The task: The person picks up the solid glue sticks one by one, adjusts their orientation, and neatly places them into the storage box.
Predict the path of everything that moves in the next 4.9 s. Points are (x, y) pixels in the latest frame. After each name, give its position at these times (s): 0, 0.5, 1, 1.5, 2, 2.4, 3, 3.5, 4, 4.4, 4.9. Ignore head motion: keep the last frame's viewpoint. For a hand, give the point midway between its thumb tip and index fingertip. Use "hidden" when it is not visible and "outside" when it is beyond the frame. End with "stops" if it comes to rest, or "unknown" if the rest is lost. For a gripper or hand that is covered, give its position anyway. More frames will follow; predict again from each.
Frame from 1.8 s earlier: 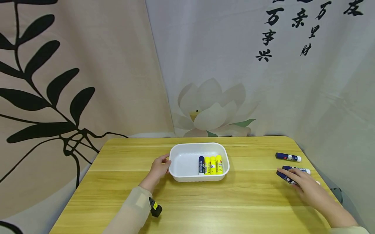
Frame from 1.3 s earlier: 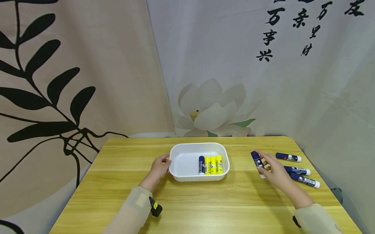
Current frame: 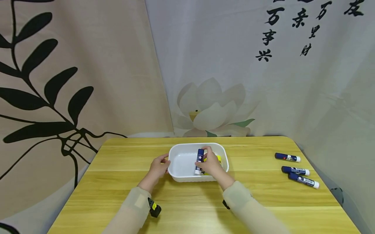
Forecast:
navy blue glue stick: (199, 162) (191, 164) (194, 166) stops
navy blue glue stick: (304, 180) (304, 180) (304, 180) (304, 180) (304, 180) (304, 180) (304, 180) (303, 181) (301, 182) (285, 172) (257, 164)
right hand: (195, 155) (187, 161) (189, 164) (190, 159) (211, 155) (238, 161) (279, 170) (292, 179) (291, 180) (276, 168) (250, 160)

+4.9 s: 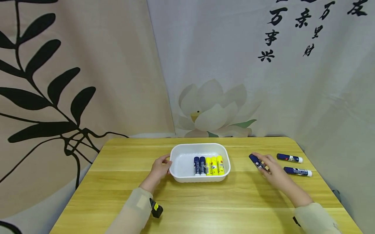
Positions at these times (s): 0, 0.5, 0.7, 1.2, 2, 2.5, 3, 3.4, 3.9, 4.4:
navy blue glue stick: (259, 164) (240, 160) (233, 157) (208, 160) (189, 167) (191, 168) stops
right hand: (252, 161) (236, 153) (230, 151) (205, 153) (184, 162) (186, 166) (187, 163) (208, 155) (252, 158) (281, 167)

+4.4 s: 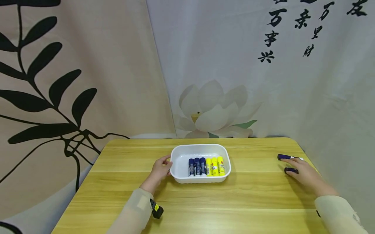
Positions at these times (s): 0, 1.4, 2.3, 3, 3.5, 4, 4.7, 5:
navy blue glue stick: (298, 172) (275, 158) (237, 155) (198, 160) (184, 163) (185, 166) stops
right hand: (280, 167) (265, 154) (233, 147) (194, 153) (179, 158) (180, 161) (180, 161) (192, 156)

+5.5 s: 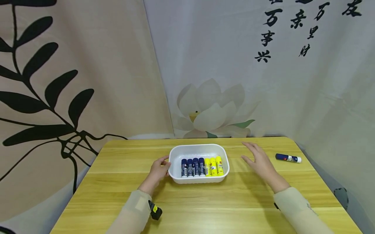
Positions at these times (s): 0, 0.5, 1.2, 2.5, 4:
navy blue glue stick with red mark: (288, 158) (288, 158) (285, 158) (235, 153) (177, 166)
right hand: (238, 150) (271, 152) (276, 156) (230, 150) (172, 162)

